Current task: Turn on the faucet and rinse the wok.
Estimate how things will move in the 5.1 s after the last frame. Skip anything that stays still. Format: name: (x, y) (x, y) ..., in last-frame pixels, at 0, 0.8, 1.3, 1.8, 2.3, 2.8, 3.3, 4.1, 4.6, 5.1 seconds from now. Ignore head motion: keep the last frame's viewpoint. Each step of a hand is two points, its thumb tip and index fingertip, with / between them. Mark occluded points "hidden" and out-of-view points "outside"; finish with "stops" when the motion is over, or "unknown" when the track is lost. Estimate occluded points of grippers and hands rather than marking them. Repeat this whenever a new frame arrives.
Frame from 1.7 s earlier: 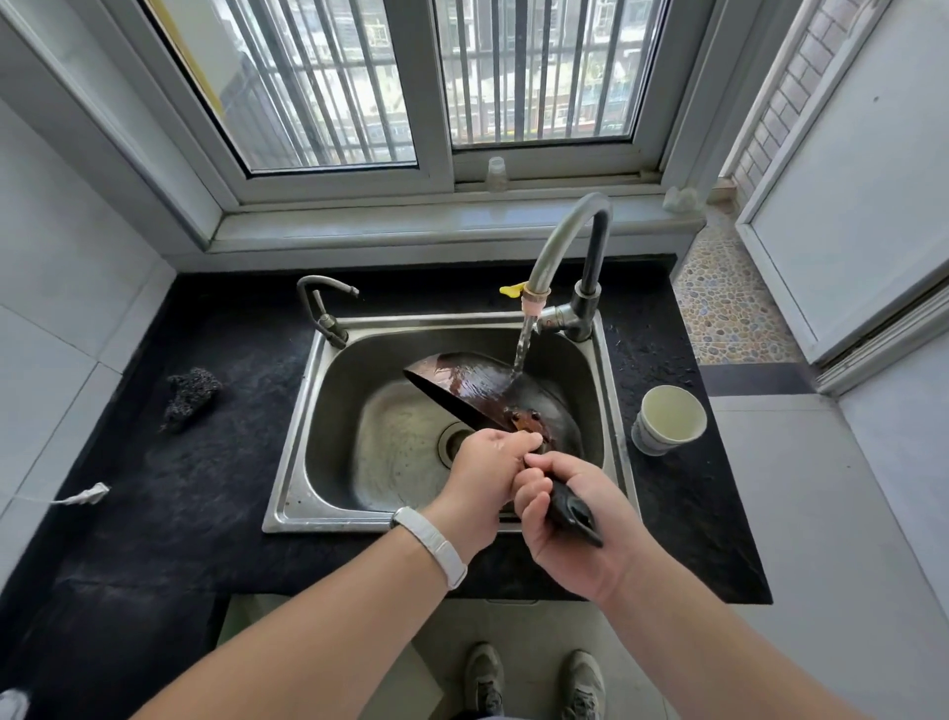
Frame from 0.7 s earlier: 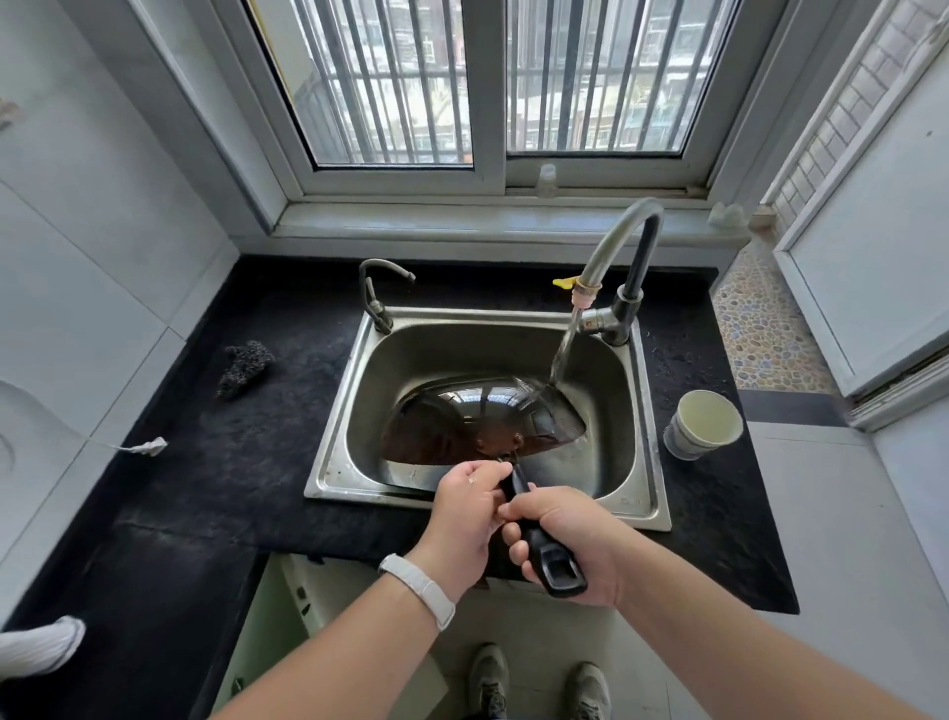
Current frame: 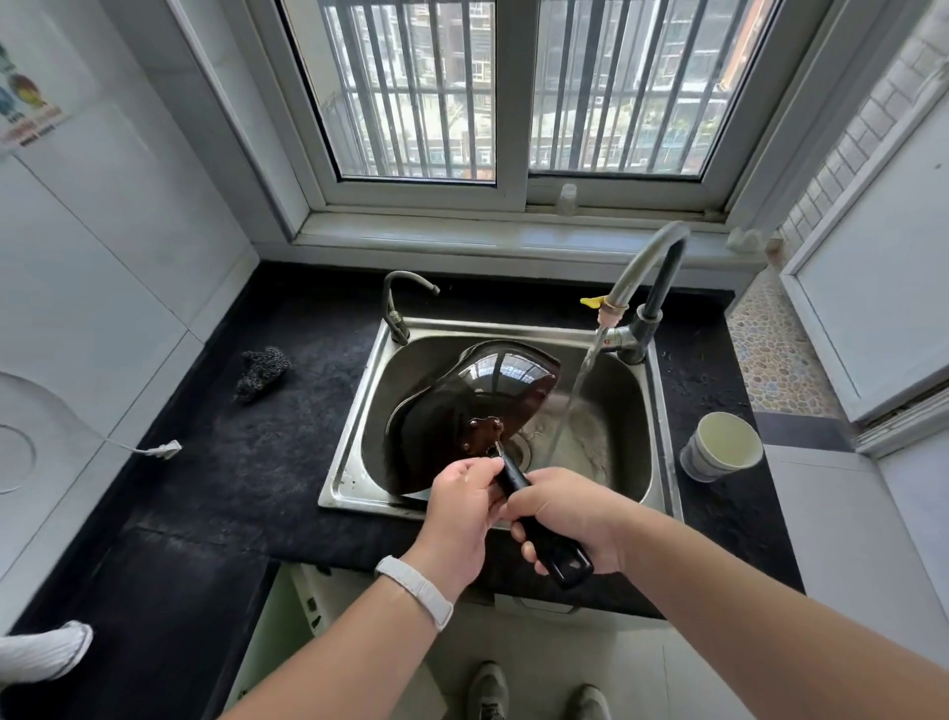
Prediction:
dark wok with black handle: (467, 408) (518, 416) (546, 428) (563, 416) (577, 409) (604, 399) (568, 411) (496, 434) (456, 422) (456, 404)
left hand: (499, 463)/(504, 462) (568, 486)/(551, 471) (605, 513)/(582, 495) (610, 498)/(591, 483) (627, 500)/(611, 485) (645, 490)/(630, 465) (615, 496)/(598, 473) (549, 494)/(541, 484) (542, 473)/(519, 468) (529, 490)/(525, 470)
right hand: (503, 519)/(496, 514) (543, 506)/(553, 520) (587, 592)/(589, 508) (596, 575)/(594, 493) (614, 589)/(611, 492) (628, 572)/(618, 483) (604, 578)/(587, 495) (552, 575)/(537, 492) (548, 529)/(531, 521) (556, 532)/(548, 523)

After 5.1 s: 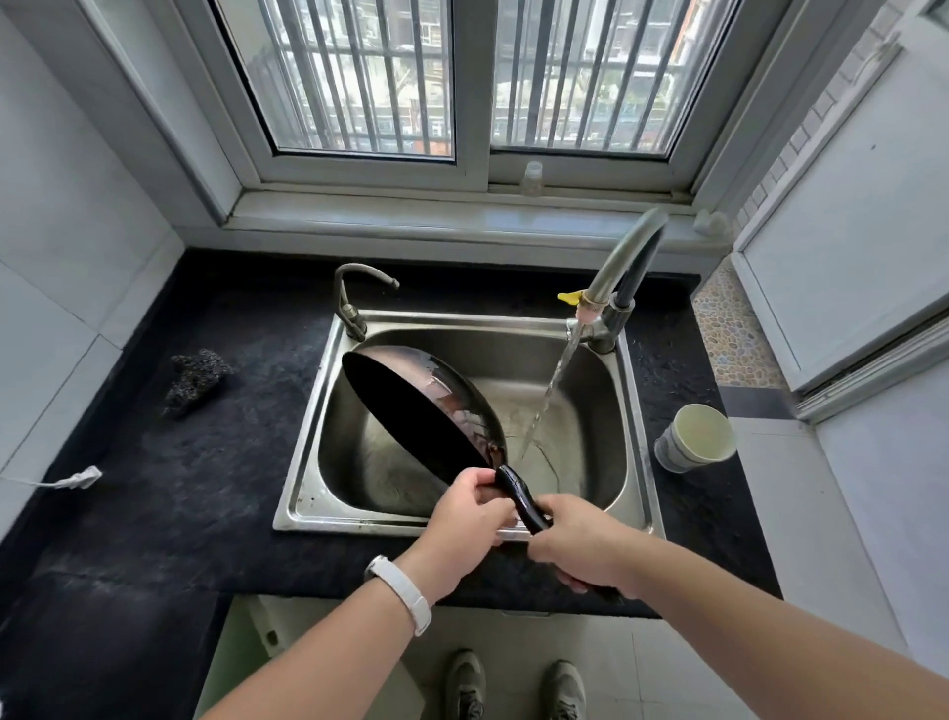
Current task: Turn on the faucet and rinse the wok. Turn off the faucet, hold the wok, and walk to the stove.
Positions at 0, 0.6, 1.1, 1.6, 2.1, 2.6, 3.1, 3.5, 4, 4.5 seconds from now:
dark wok with black handle: (424, 413) (429, 414) (446, 391) (454, 383) (445, 404) (434, 406) (455, 426) (523, 485) (622, 684) outside
metal faucet handle: (583, 330) (570, 325) (560, 322) (571, 325) (574, 327) stops
left hand: (508, 502)/(502, 479) (534, 336)/(535, 315) (553, 337)/(549, 340) (577, 339)/(586, 337) (528, 317)/(531, 321) (515, 501)/(506, 523) (553, 542)/(568, 543) (629, 603)/(640, 593) outside outside
right hand: (540, 550)/(530, 538) (557, 549)/(549, 540) (562, 521)/(526, 497) (560, 510)/(527, 489) (556, 534)/(533, 525) (535, 573)/(526, 565) (562, 647)/(555, 634) outside/(649, 706) outside outside

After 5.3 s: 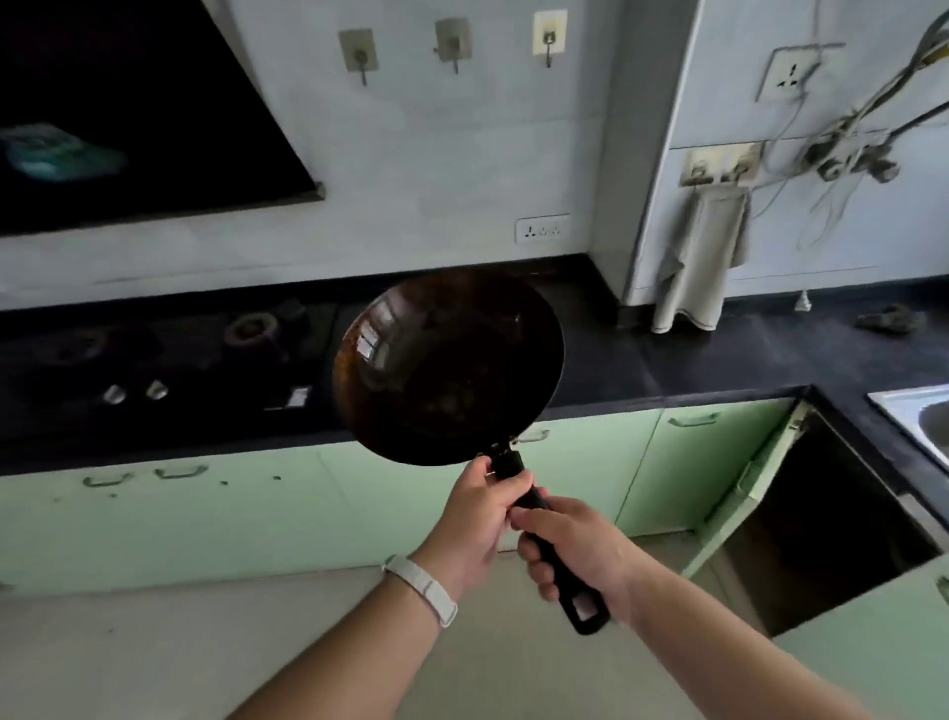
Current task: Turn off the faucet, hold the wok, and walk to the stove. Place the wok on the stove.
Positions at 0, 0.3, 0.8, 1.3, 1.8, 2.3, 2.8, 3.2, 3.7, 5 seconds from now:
dark wok with black handle: (448, 365) (242, 409) (31, 444) outside outside outside outside outside outside outside
left hand: (530, 476)/(527, 470) (356, 493)/(355, 490) (188, 484)/(192, 487) (101, 429)/(105, 433) outside outside outside outside outside outside
right hand: (511, 518)/(515, 528) (332, 542)/(334, 555) (171, 521)/(170, 534) (92, 449)/(93, 458) outside outside outside outside outside outside

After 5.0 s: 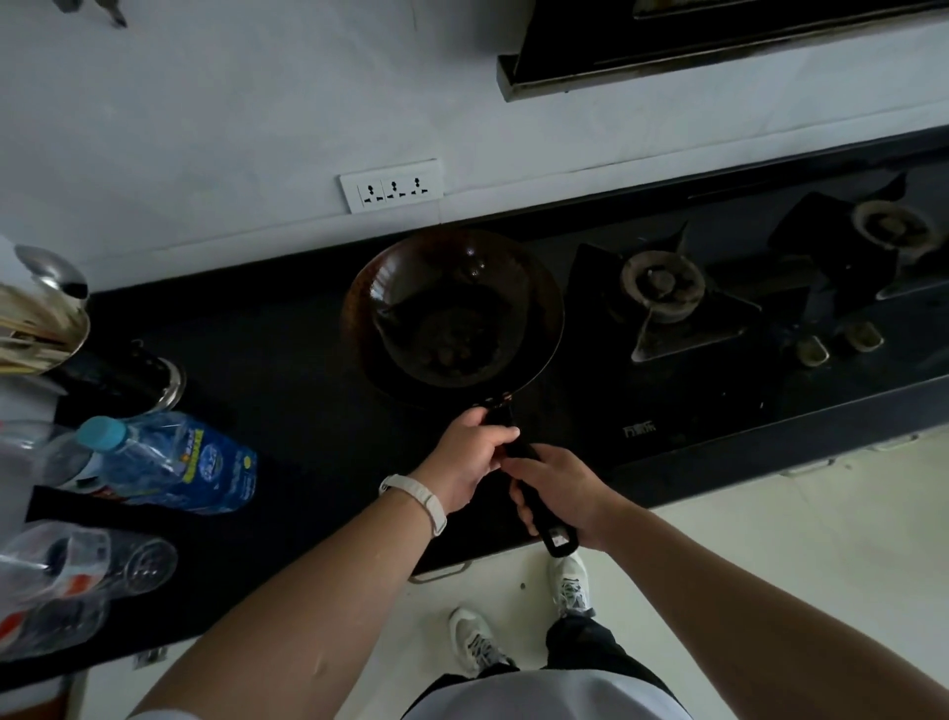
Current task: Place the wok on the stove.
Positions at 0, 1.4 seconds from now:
dark wok with black handle: (452, 318) (460, 338)
left hand: (515, 433)/(519, 415) (277, 490)/(268, 469)
right hand: (503, 465)/(501, 476) (329, 453)/(358, 441)

